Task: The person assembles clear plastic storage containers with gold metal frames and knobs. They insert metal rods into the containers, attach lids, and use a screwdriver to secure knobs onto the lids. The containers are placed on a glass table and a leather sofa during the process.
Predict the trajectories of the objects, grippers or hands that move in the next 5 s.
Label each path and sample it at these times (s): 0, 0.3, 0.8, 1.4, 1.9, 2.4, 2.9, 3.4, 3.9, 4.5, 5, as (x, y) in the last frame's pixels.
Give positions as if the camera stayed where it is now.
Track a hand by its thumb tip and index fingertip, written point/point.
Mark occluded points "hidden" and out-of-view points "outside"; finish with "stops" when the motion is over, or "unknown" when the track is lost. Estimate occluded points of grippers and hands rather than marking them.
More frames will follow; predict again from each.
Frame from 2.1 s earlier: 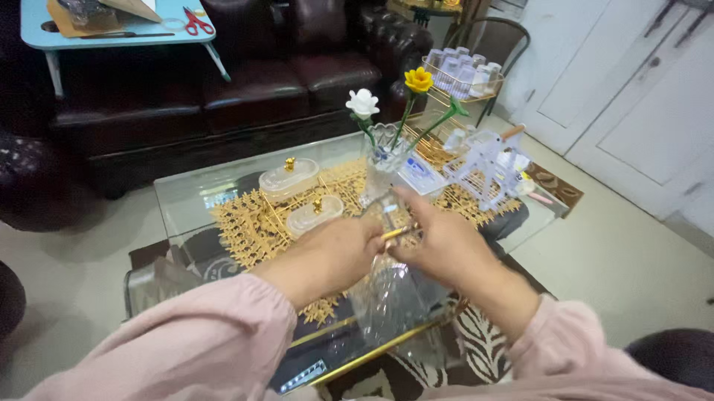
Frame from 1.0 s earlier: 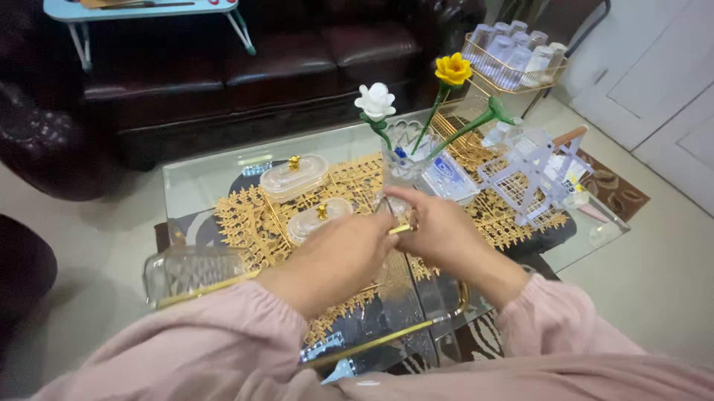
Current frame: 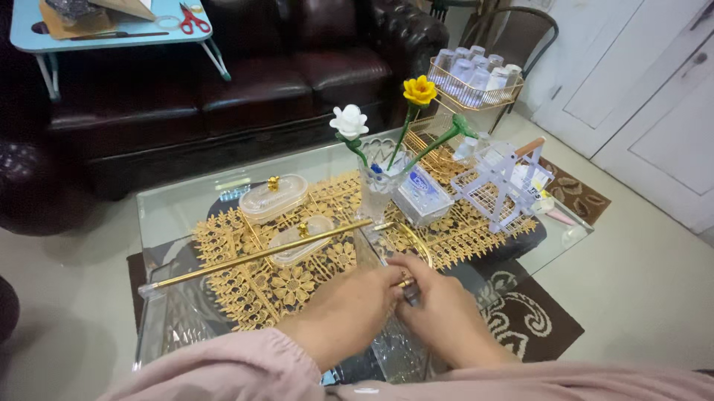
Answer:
clear tray with gold handles: (393, 317) (388, 309) (476, 277) (478, 299) hidden hidden hidden outside outside outside outside
large clear gold-rimmed tray: (178, 329) (159, 346) (111, 330) (270, 324) outside outside outside outside outside outside outside
gold metal rod: hidden hidden hidden hidden hidden hidden hidden hidden hidden outside (521, 305)
gold metal rod: (262, 254) (252, 261) (202, 246) (285, 163) (323, 262) outside outside outside outside (693, 376) (572, 291)
gold metal rod: hidden hidden hidden (401, 323) outside outside outside outside outside hidden outside
gold metal rod: hidden hidden hidden (383, 277) (462, 400) outside outside outside outside outside outside
left hand: (397, 294)/(398, 289) (401, 297)/(402, 292) (392, 261)/(379, 278) (314, 173)/(316, 215) (393, 283)/(363, 316) outside outside outside outside outside outside
right hand: (397, 300)/(394, 260) (398, 301)/(399, 262) (498, 266)/(501, 227) (507, 282)/(526, 218) outside/(604, 380) outside outside outside outside outside outside

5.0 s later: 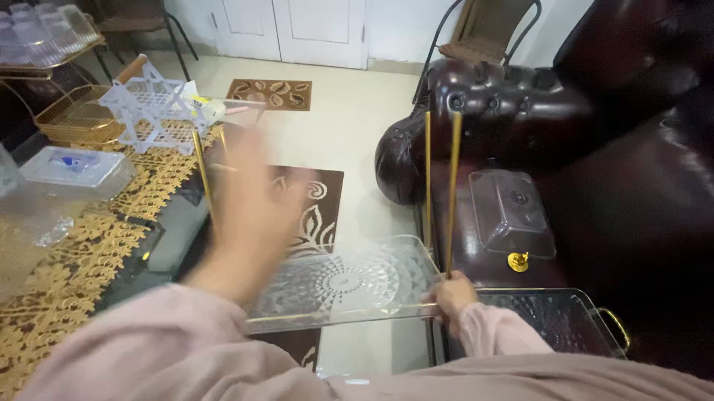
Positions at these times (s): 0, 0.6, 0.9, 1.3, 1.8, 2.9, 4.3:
large clear gold-rimmed tray: (344, 283) (344, 292) (339, 280) (368, 295) (375, 281) (383, 289) (420, 301)
gold metal rod: (207, 195) (189, 251) (279, 205) (256, 242) (255, 236) (267, 247) (390, 234)
gold metal rod: (228, 156) (235, 250) (318, 217) (298, 247) (298, 236) (309, 233) (429, 245)
gold metal rod: (452, 195) (381, 165) (447, 178) (424, 188) (427, 159) (451, 169) hidden
gold metal rod: (428, 178) (395, 170) (478, 184) (448, 184) (444, 151) (445, 195) (461, 215)
left hand: (303, 175)/(269, 122) (370, 318)/(405, 288) (399, 308)/(414, 292) (398, 309)/(407, 303) (401, 292)/(412, 283) (380, 311)/(392, 296) (402, 312)/(407, 303)
right hand: (436, 287)/(434, 279) (435, 225)/(427, 233) (439, 205)/(431, 230) (429, 193)/(422, 221) (439, 161)/(413, 162) (457, 201)/(463, 214) (544, 322)/(545, 314)

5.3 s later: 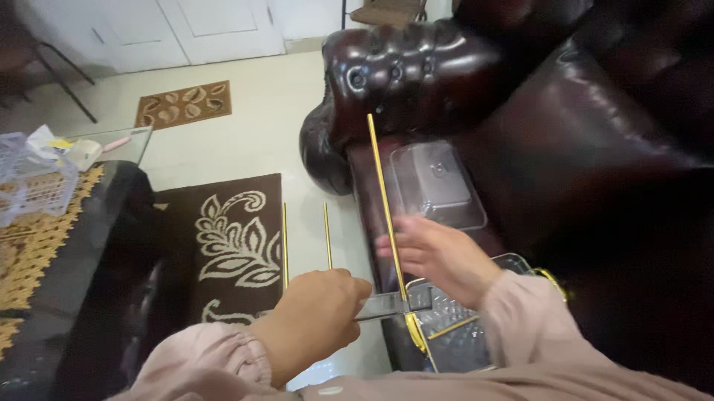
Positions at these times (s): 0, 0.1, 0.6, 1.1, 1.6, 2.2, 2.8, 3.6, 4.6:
large clear gold-rimmed tray: (363, 303) (366, 303) (349, 317) (346, 319) (324, 301) (349, 337) (360, 337) (294, 296) (291, 268)
gold metal rod: (284, 247) (285, 249) (277, 246) (273, 249) (230, 242) (291, 248) (282, 245) (214, 224) hidden
gold metal rod: (328, 239) (328, 238) (323, 239) (319, 246) (279, 228) (336, 257) (329, 246) (267, 229) hidden
gold metal rod: (387, 209) (390, 205) (389, 215) (366, 214) (358, 203) (380, 218) (398, 218) (381, 189) (401, 188)
left hand: (348, 327)/(352, 311) (351, 324)/(360, 308) (324, 324)/(343, 312) (323, 343)/(333, 329) (306, 323)/(319, 312) (321, 347)/(342, 328) (330, 343)/(358, 325) (342, 312)/(347, 303) (271, 206)/(308, 182)
right hand: (417, 229)/(400, 229) (390, 217)/(381, 222) (402, 228)/(381, 235) (381, 212)/(373, 238) (372, 246)/(369, 252) (390, 205)/(392, 241) (408, 193)/(406, 225) (386, 208)/(371, 225) (334, 239)/(328, 226)

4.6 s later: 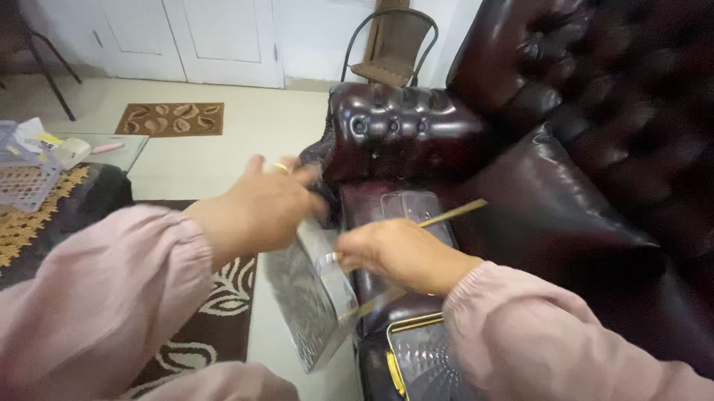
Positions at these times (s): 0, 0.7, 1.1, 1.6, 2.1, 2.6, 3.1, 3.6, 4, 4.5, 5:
large clear gold-rimmed tray: (307, 292) (330, 262) (332, 253) (327, 214) (321, 221) (357, 239) (350, 228) (428, 197) (434, 189) (397, 154) (384, 158)
gold metal rod: hidden (290, 377) (324, 357) (389, 326) (382, 328) (369, 351) (360, 367) (352, 311) (346, 293) (396, 351) (403, 361)
gold metal rod: hidden (332, 349) (365, 328) (415, 283) (411, 286) (426, 343) outside (439, 400) (393, 334) (448, 337) (430, 337)
gold metal rod: (418, 226) (372, 340) (356, 332) (335, 324) (316, 315) stops
left hand: (284, 234)/(318, 215) (308, 264)/(312, 247) (314, 239)/(324, 217) (278, 205)/(287, 181) (272, 211)/(285, 192) (309, 193)/(329, 176) (307, 160)/(317, 128) (374, 227)/(373, 219) (368, 210)/(370, 215) (350, 176)/(355, 176) (331, 189)/(337, 185)
right hand: (349, 267)/(342, 255) (343, 271)/(344, 291) (388, 302)/(391, 299) (448, 364)/(444, 360) (426, 333)/(428, 330) (375, 294)/(381, 297) (348, 344)/(350, 346) (334, 309)/(334, 317) (337, 300)/(334, 315) (344, 285)/(349, 295) (332, 296)/(341, 294)

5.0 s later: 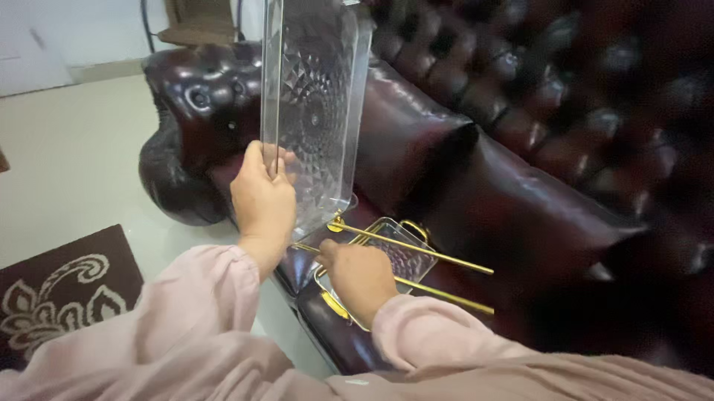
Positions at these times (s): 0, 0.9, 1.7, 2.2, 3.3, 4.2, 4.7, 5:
large clear gold-rimmed tray: (315, 114) (320, 124) (327, 124) (302, 120) (225, 135) (341, 224) (381, 254) (395, 247)
gold metal rod: (396, 280) (395, 277) (404, 295) (346, 242) (437, 277) (351, 235) (369, 254) (364, 245)
gold metal rod: (413, 247) (376, 237) (393, 296) (351, 239) (439, 268) (368, 235) (387, 265) (389, 259)
left hand: (275, 161)/(280, 156) (269, 162)/(275, 162) (276, 165)/(283, 166) (271, 165)/(277, 166) (197, 179)/(196, 171) (286, 240)/(301, 241) (345, 251)/(338, 214) (357, 271)/(352, 231)
right hand: (315, 259)/(321, 255) (373, 244)/(365, 260) (358, 253)/(350, 269) (353, 250)/(362, 255) (400, 237)/(401, 242) (404, 250)/(416, 235) (410, 302)/(408, 305) (410, 300)/(408, 305)

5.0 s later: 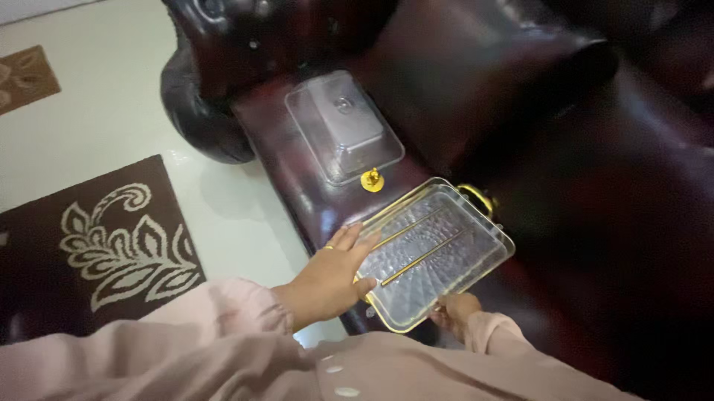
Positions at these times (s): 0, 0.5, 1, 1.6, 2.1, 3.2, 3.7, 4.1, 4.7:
large clear gold-rimmed tray: (430, 254) (438, 248) (418, 323) hidden hidden hidden hidden hidden hidden
gold metal rod: (396, 235) (404, 211) hidden hidden hidden hidden hidden hidden hidden
gold metal rod: (422, 258) (408, 215) hidden hidden hidden hidden hidden hidden hidden
left hand: (374, 283)/(377, 232) (371, 275)/(369, 222) (321, 302)/(304, 229) outside outside outside unknown
right hand: (440, 299)/(436, 304) (461, 271)/(475, 263) (341, 243)/(342, 214) outside outside outside outside unknown

